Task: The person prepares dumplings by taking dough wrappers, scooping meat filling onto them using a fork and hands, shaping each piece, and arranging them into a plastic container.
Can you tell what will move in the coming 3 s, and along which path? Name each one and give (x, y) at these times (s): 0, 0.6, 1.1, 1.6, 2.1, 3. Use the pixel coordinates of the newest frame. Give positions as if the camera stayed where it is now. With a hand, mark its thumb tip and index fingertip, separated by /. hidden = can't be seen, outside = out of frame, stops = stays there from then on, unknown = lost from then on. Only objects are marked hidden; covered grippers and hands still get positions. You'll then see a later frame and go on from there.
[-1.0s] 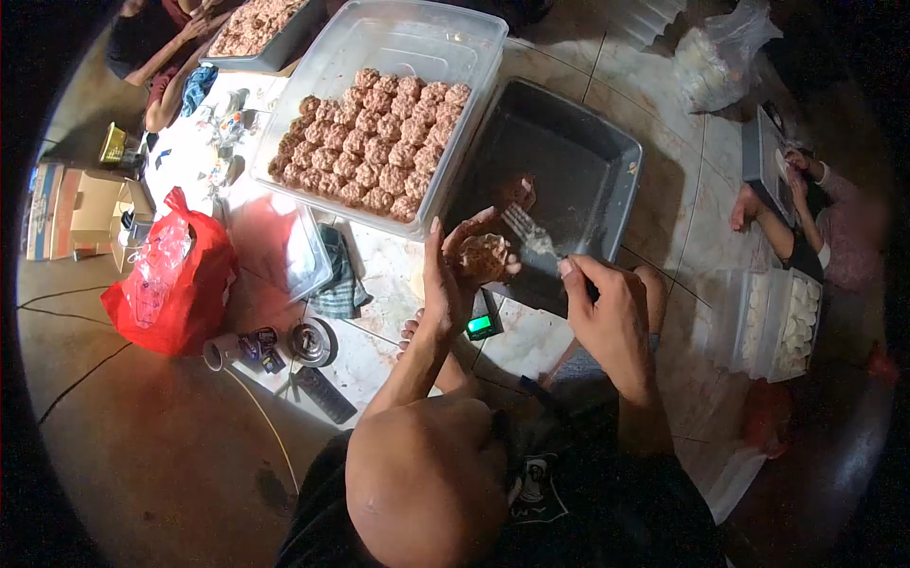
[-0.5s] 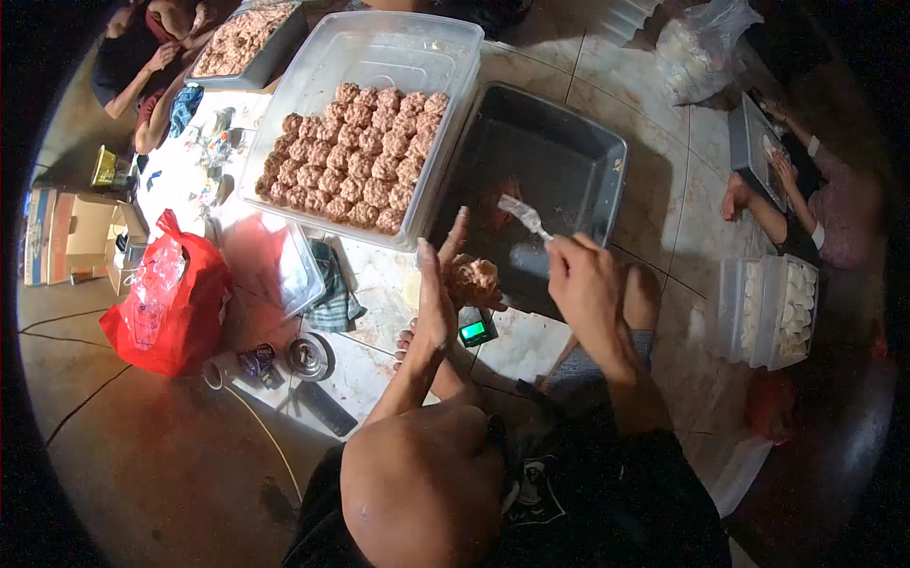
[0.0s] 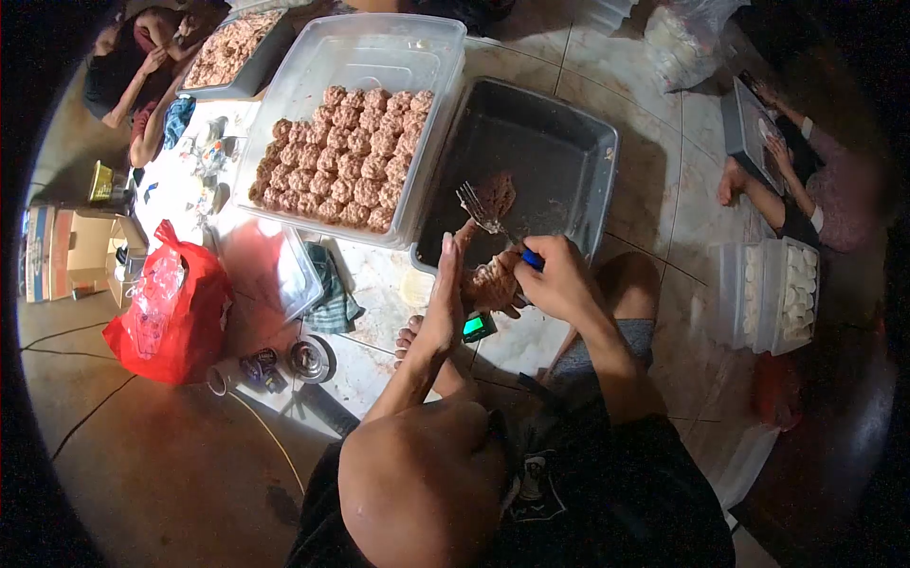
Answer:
metal fork with blue handle: (496, 227) (532, 266) (541, 249) (529, 247) (535, 274) (514, 250)
meat-filled dumpling: (491, 284) (492, 264) (440, 239) (462, 239) (439, 253) (464, 241)
left hand: (439, 238)/(483, 224) (500, 274)/(485, 244) (504, 254)/(459, 224) (507, 268)/(481, 223) (491, 263)/(463, 254) (485, 260)/(467, 234)
right hand: (508, 258)/(520, 258) (536, 282)/(526, 274) (565, 280)/(553, 269) (553, 280)/(546, 270) (556, 283)/(562, 279) (552, 266)/(547, 262)

